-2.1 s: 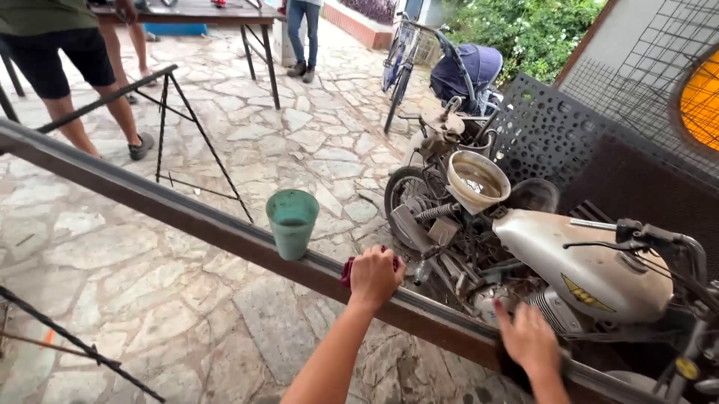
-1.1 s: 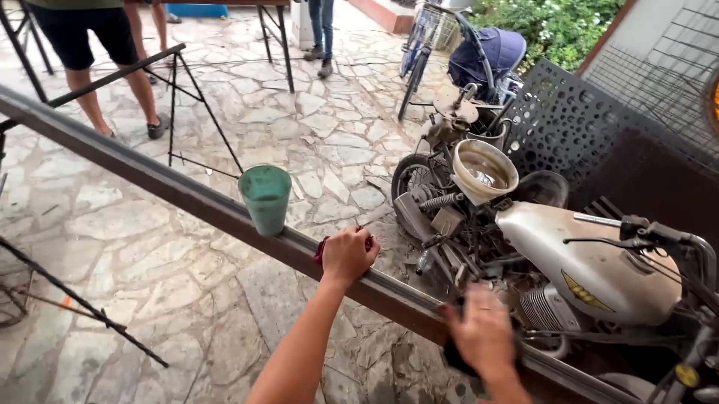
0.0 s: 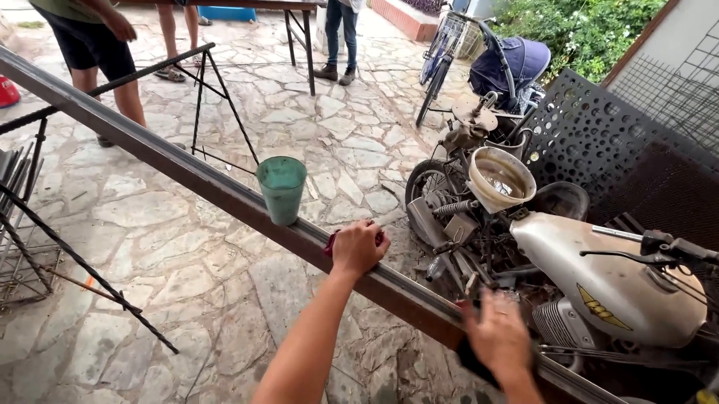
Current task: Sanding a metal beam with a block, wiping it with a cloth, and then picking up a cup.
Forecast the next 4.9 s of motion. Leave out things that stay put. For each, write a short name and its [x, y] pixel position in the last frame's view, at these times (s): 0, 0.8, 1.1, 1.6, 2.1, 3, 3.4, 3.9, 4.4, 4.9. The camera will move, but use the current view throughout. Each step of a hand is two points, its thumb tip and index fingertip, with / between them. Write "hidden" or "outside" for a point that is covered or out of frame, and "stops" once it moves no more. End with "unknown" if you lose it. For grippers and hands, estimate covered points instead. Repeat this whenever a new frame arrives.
black sanding pad: [492, 351] [479, 338] [465, 336] [481, 336] [472, 327] [504, 360] [502, 358] [509, 362] [566, 390] outside
right hand: [463, 300]/[486, 289] [450, 288]/[491, 286] [433, 291]/[474, 281] [455, 280]/[486, 282] [447, 271]/[482, 287] [472, 306]/[512, 311] [470, 309]/[500, 313] [468, 320]/[504, 308] [537, 339]/[577, 338] [571, 341]/[606, 358]

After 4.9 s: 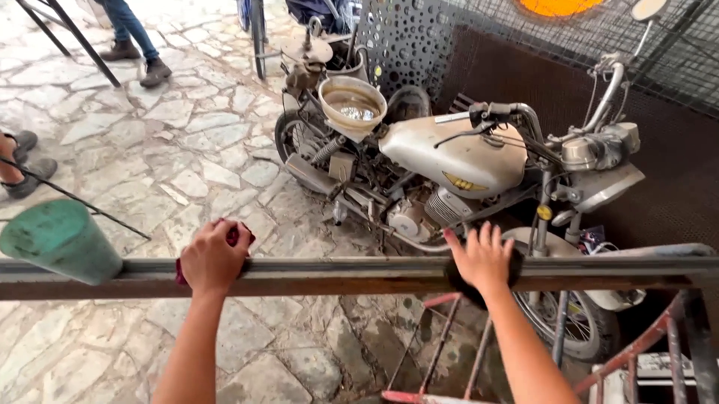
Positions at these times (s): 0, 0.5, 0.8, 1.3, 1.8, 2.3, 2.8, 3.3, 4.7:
black sanding pad: [484, 273] [471, 264] [512, 272] [518, 263] [510, 263] [528, 276] [521, 279] [474, 267] [463, 279]
right hand: [443, 235]/[473, 231] [431, 223]/[460, 232] [475, 235]/[499, 235] [487, 220]/[505, 230] [477, 225]/[498, 233] [490, 246]/[507, 224] [486, 246]/[515, 232] [434, 227]/[458, 228] [419, 242]/[452, 236]

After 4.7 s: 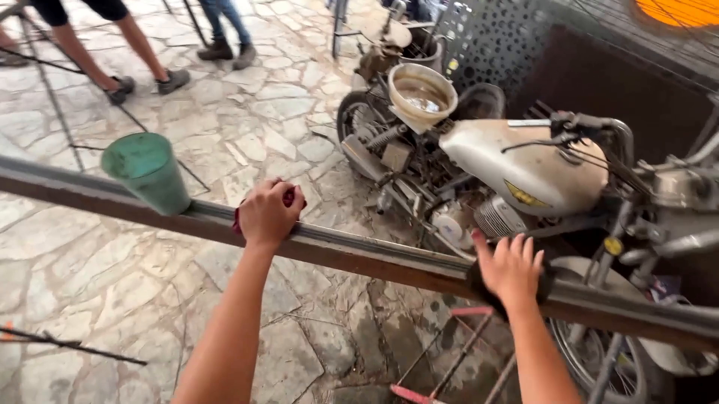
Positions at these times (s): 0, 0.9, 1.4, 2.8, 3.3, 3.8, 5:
black sanding pad: [509, 285] [533, 284] [440, 258] [520, 272] [423, 264] [383, 252] [480, 267]
right hand: [470, 237]/[505, 239] [504, 247]/[544, 252] [413, 220]/[438, 223] [502, 235]/[514, 230] [393, 237]/[400, 213] [354, 226]/[366, 205] [449, 222]/[476, 220]

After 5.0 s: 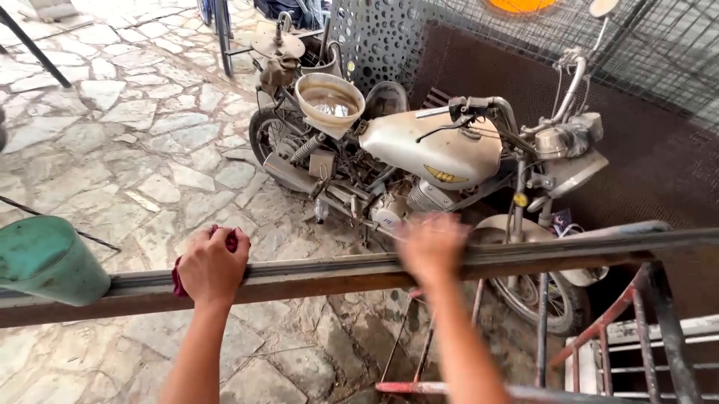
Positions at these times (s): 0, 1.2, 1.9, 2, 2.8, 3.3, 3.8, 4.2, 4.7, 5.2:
black sanding pad: [431, 258] [441, 262] [393, 279] [436, 268] [421, 254] [373, 283] [415, 257] [424, 252] [413, 267] [425, 256]
right hand: [394, 225]/[416, 216] [400, 252]/[436, 224] [346, 318]/[377, 257] [392, 289]/[430, 246] [372, 270]/[408, 228] [338, 335]/[354, 264] [371, 282]/[401, 234] [380, 276]/[410, 230] [400, 271]/[397, 256] [383, 287]/[413, 238]

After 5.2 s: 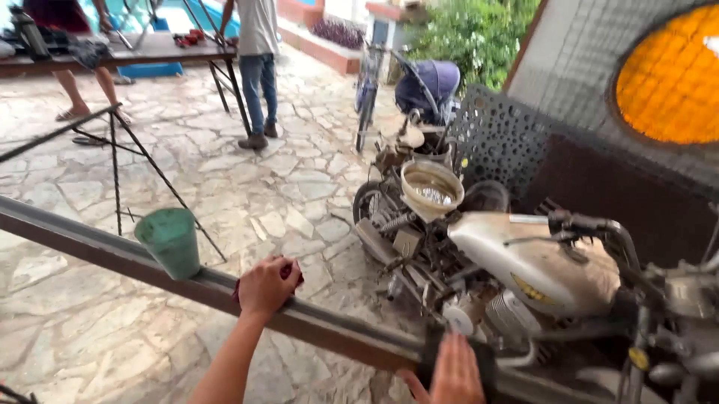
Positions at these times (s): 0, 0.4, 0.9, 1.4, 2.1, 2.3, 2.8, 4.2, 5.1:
black sanding pad: [455, 359] [445, 357] [424, 372] [453, 382] [536, 386] [426, 369] [472, 366] [418, 353] [363, 354]
right hand: [400, 372]/[448, 334] [387, 368]/[437, 326] outside/[414, 344] outside/[442, 356] [485, 375]/[522, 350] [374, 403]/[413, 343] [420, 363]/[462, 329] [365, 370]/[408, 326] [303, 383]/[357, 328]

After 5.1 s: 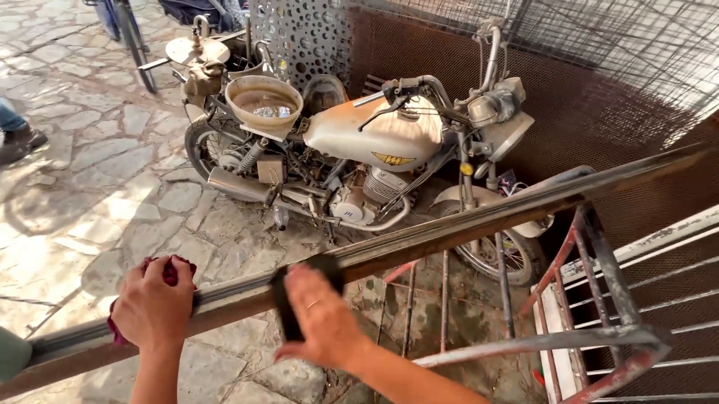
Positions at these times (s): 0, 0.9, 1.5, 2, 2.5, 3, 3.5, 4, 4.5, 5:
black sanding pad: [307, 294] [389, 248] [351, 264] [349, 269] [362, 266] [386, 261] [413, 254] [428, 238] [431, 239] [405, 243]
dark red cloth: [155, 287] [147, 301] stops
left hand: [172, 260]/[167, 260] [170, 267]/[168, 280] stops
right hand: [268, 357]/[287, 277] [357, 251]/[383, 217] [326, 309]/[334, 244] [322, 315]/[331, 250] [337, 308]/[346, 247] [361, 306]/[371, 244] [387, 294]/[400, 237] [405, 276]/[418, 226] [405, 257]/[431, 219] [379, 263]/[393, 221]

